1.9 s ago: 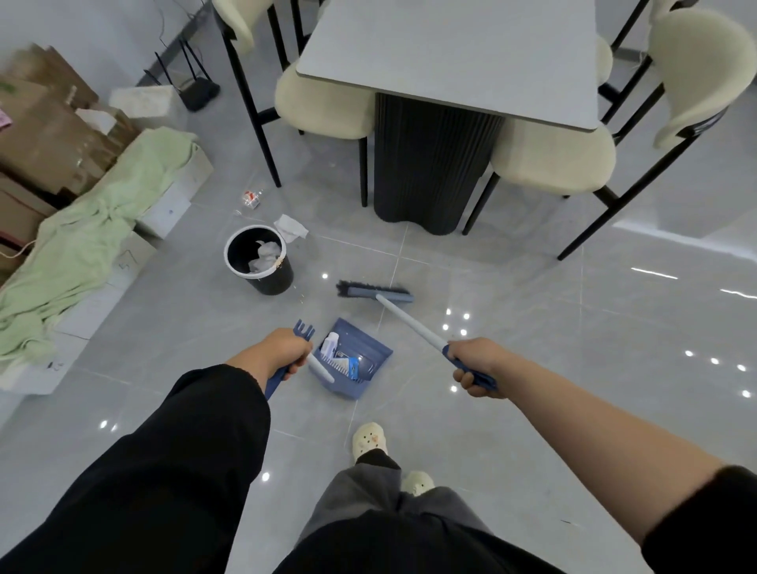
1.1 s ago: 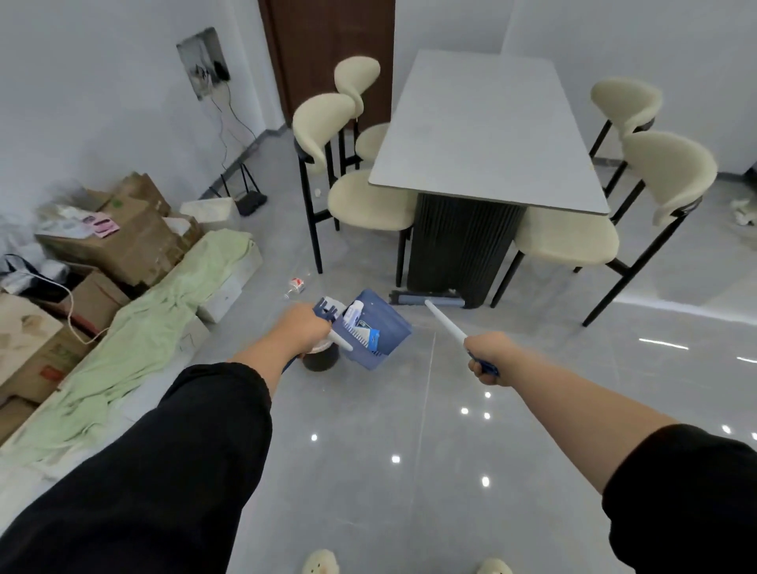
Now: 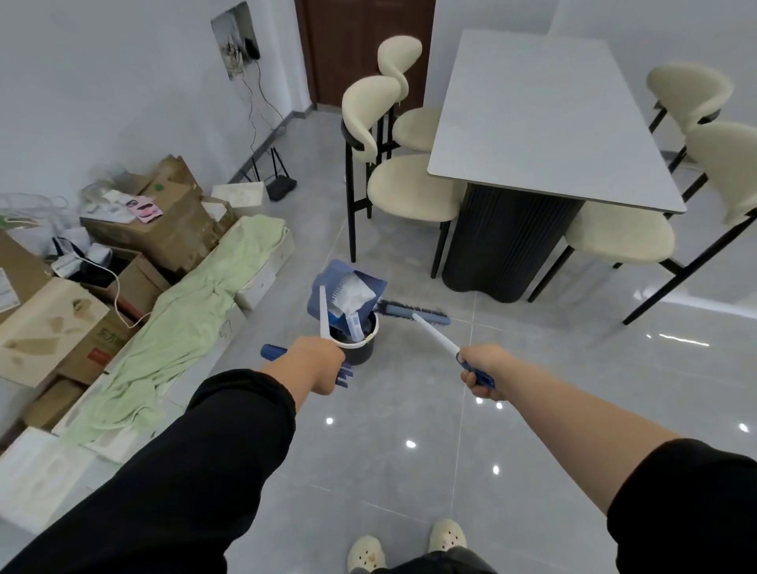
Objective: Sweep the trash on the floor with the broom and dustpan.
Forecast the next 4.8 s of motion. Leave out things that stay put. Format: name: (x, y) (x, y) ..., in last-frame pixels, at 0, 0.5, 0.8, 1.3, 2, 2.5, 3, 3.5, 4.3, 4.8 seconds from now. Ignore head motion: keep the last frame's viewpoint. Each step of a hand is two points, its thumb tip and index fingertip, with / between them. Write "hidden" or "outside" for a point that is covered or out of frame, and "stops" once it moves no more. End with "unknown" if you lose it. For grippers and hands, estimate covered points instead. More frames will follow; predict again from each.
blue broom with white handle: (433, 331) (444, 337) (441, 327) (435, 337) (431, 357) (429, 353) (425, 351) (385, 357) (387, 294) (373, 224)
blue long-handled dustpan: (343, 297) (346, 297) (338, 306) (321, 304) (346, 310) (333, 300) (255, 323) (294, 402) (339, 344) (364, 287)
clear plastic bottle with red label: (330, 275) (330, 275) (330, 275) (330, 275) (330, 275) (330, 275) (330, 275) (330, 275) (330, 275) (337, 258)
large crumpled white paper: (352, 292) (369, 303) (359, 314) (344, 332) (301, 310) stops
left hand: (327, 374)/(329, 367) (321, 378)/(326, 371) (312, 367)/(319, 364) (283, 386)/(290, 374) (272, 421)/(283, 404) (293, 398)/(303, 385) (261, 362)/(265, 361) (266, 403)/(270, 402) (318, 341)/(319, 337) (343, 293)/(346, 291)
right hand: (465, 364)/(462, 368) (486, 376)/(475, 380) (490, 367)/(480, 369) (499, 372)/(489, 375) (476, 392)/(470, 396) (467, 394)/(462, 397) (463, 387)/(459, 392) (425, 385)/(422, 393) (437, 320)/(432, 319) (415, 227)/(410, 229)

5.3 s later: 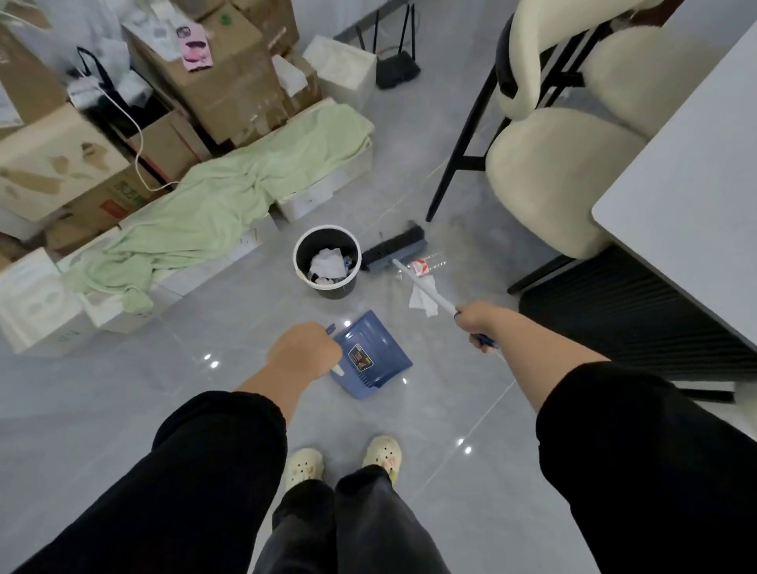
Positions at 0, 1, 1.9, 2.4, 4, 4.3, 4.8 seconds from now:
blue broom with white handle: (422, 284) (354, 446) (462, 446) (578, 434) (501, 559) outside (469, 481)
blue long-handled dustpan: (365, 355) (278, 510) (348, 517) (420, 478) (391, 557) (390, 550) (368, 530)
clear plastic bottle with red label: (422, 266) (483, 364) (483, 364) (483, 364) (396, 445) (395, 441) (378, 441)
flat white tissue: (423, 297) (423, 297) (442, 405) (487, 449) (390, 558) (390, 547) (369, 536)
left hand: (324, 343)/(323, 350) (228, 479)/(223, 493) (294, 488)/(297, 495) (372, 445)/(370, 444) (332, 518)/(327, 508) (335, 509)/(333, 500) (294, 524)/(289, 494)
right hand: (469, 315)/(463, 315) (409, 518)/(404, 508) (519, 516)/(515, 499) (633, 512)/(621, 510) outside outside (518, 554)/(505, 540)

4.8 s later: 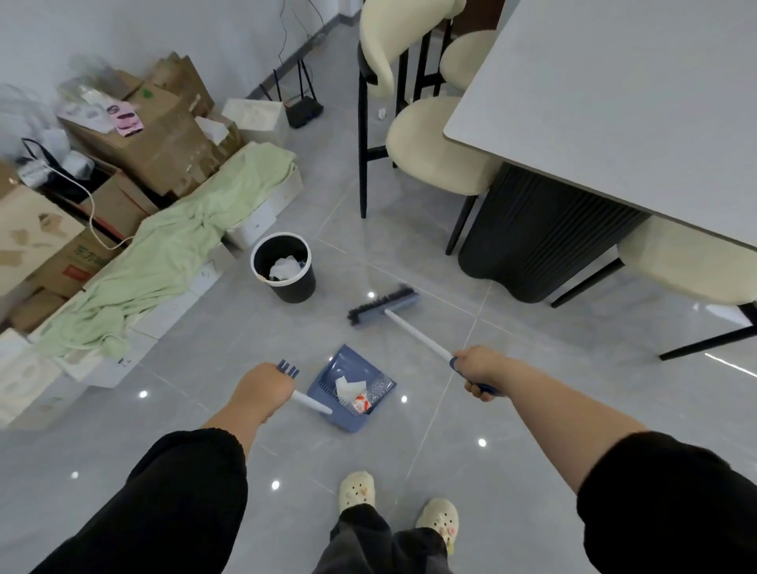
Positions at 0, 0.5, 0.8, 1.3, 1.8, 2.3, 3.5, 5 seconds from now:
blue broom with white handle: (414, 331) (392, 349) (386, 379) (415, 351) (442, 309) (315, 275) (245, 313) (252, 307)
blue long-handled dustpan: (348, 388) (344, 387) (343, 396) (355, 406) (347, 360) (172, 270) (142, 242) (135, 174)
clear plastic bottle with red label: (368, 399) (364, 395) (363, 398) (373, 400) (376, 339) (275, 266) (183, 263) (162, 270)
flat white tissue: (349, 389) (344, 387) (346, 393) (355, 408) (347, 360) (183, 271) (148, 250) hidden
left hand: (287, 391)/(279, 381) (287, 381)/(288, 383) (286, 381)/(288, 390) (288, 405)/(300, 403) (270, 351)/(283, 345) (80, 253)/(96, 259) (110, 354)/(136, 336) (93, 352)/(115, 334)
right hand: (460, 362)/(454, 367) (483, 369)/(467, 368) (442, 403)/(438, 407) (471, 392)/(458, 392) (484, 346)/(479, 347) (342, 326)/(343, 329) (280, 363)/(277, 371) (286, 354)/(287, 361)

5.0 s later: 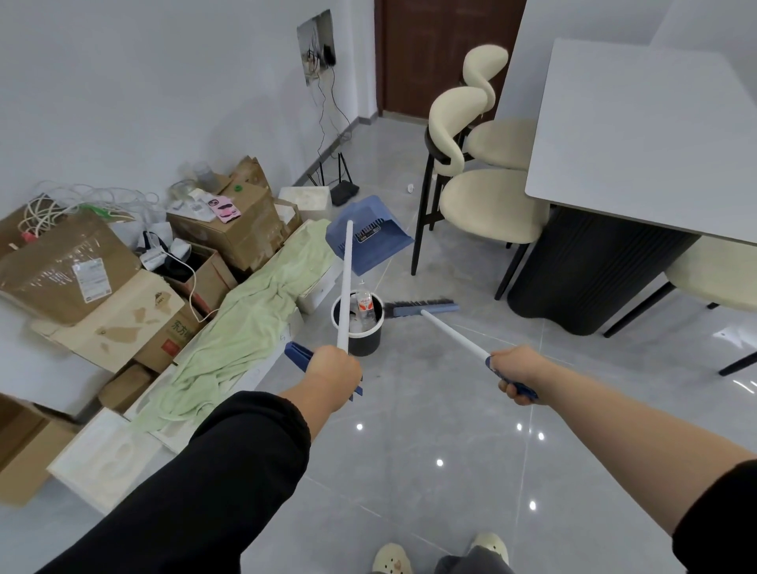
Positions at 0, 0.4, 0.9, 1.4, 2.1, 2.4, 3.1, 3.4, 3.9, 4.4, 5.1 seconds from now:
blue broom with white handle: (452, 331) (451, 331) (446, 326) (434, 335) (458, 325) (492, 320) (611, 362) (685, 395) (718, 391) (575, 305) (388, 194)
blue long-handled dustpan: (365, 236) (357, 292) (338, 260) (288, 314) (336, 352) (369, 343) (461, 345) (514, 366) (541, 383) (493, 329) (349, 215)
black trash bin with white rim: (358, 324) (358, 324) (358, 324) (358, 324) (387, 313) (422, 311) (525, 336) (587, 364) (539, 389) stops
clear plastic bottle with red label: (363, 308) (363, 308) (363, 308) (363, 308) (384, 308) (418, 309) (508, 333) (558, 359) (573, 368) (573, 368) hidden
left hand: (333, 379)/(341, 365) (343, 410)/(346, 397) (340, 359)/(342, 347) (285, 338)/(286, 336) (319, 357)/(317, 351) (347, 348)/(349, 341) (439, 343)/(445, 338) (485, 355)/(493, 351) (532, 351)/(532, 350) (472, 293)/(461, 285) (344, 175)/(344, 179)
right hand: (496, 364)/(490, 373) (492, 367)/(484, 373) (488, 363)/(479, 368) (479, 375)/(475, 380) (501, 349)/(500, 358) (538, 347)/(543, 355) (676, 394)/(685, 409) outside outside (620, 338)/(619, 341) (413, 211)/(412, 206)

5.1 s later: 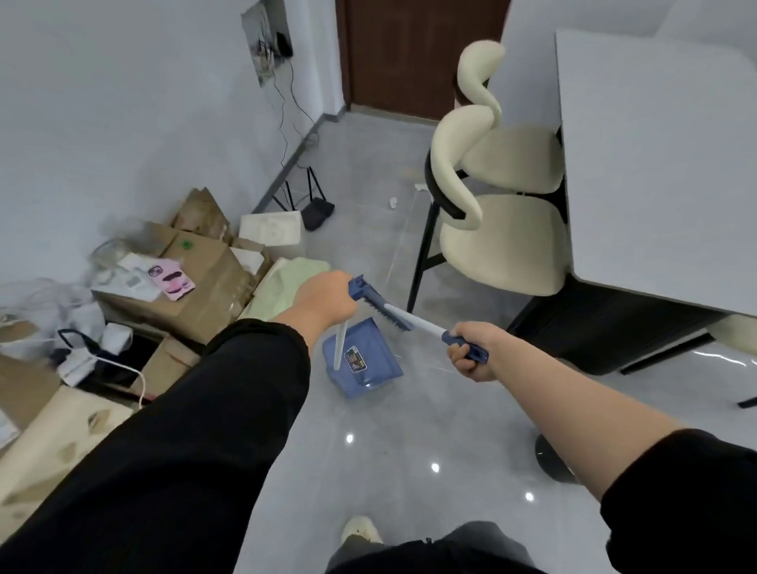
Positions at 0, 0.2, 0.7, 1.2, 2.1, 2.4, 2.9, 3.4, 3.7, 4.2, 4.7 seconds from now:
blue broom with white handle: (412, 318) (389, 263) (375, 152) (369, 95) (427, 32) (429, 36) (411, 51) (422, 40) (397, 56) (390, 36) (391, 55)
blue long-handled dustpan: (360, 357) (342, 293) (339, 164) (334, 97) (389, 29) (395, 23) (389, 20) (383, 21) (379, 24) (361, 15) (359, 17)
left hand: (346, 298)/(345, 299) (331, 243)/(333, 239) (323, 139)/(326, 135) (316, 78)/(318, 75) (379, 13)/(380, 15) (390, 3)/(389, 5) (397, 5)/(398, 11) (387, 7)/(385, 10) (376, 8)/(376, 11) outside outside/(365, 0)
right hand: (451, 343)/(451, 343) (425, 291)/(423, 291) (399, 176)/(397, 172) (384, 111)/(382, 112) (434, 45)/(429, 48) (434, 43)/(432, 52) (402, 53)/(408, 62) (415, 44)/(415, 54) (383, 57)/(383, 67) (381, 43)/(383, 51) (385, 56)/(388, 65)

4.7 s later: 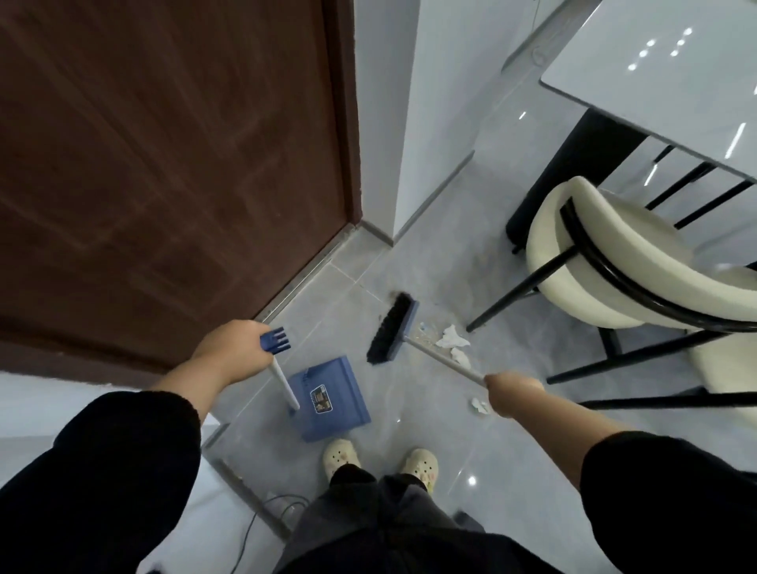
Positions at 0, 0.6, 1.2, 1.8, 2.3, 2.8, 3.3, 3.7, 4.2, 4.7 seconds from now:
blue broom with white handle: (438, 356) (492, 289) (460, 210) (432, 305) (402, 339) (435, 336) (359, 308) (384, 330) (347, 314) (333, 306)
blue long-handled dustpan: (325, 399) (394, 308) (388, 187) (352, 233) (329, 248) (339, 270) (337, 271) (329, 271) (325, 282) (323, 281)
crumpled white tissue: (452, 338) (452, 338) (452, 338) (452, 338) (446, 343) (421, 315) (373, 295) (347, 304) (324, 293) (322, 295)
small white tissue wad: (460, 356) (460, 356) (460, 356) (460, 356) (455, 355) (429, 324) (370, 300) (359, 293) (333, 284) (326, 285)
pile of tan crumbs: (424, 346) (424, 346) (424, 346) (424, 346) (408, 336) (386, 283) (365, 278) (349, 273) (326, 281) (322, 278)
left hand: (270, 347)/(262, 351) (367, 250)/(358, 259) (373, 160)/(362, 159) (349, 190)/(338, 196) (330, 209)/(330, 209) (347, 225)/(344, 229) (347, 226)/(341, 229) (333, 223)/(328, 224) (329, 226)/(325, 228) (324, 228)/(323, 232)
right hand: (500, 394)/(490, 384) (542, 345)/(531, 345) (470, 239)/(474, 247) (426, 354)/(432, 353) (406, 397)/(403, 392) (433, 385)/(431, 386) (357, 365)/(356, 364) (370, 382)/(366, 380) (341, 377)/(345, 369) (332, 372)/(331, 373)

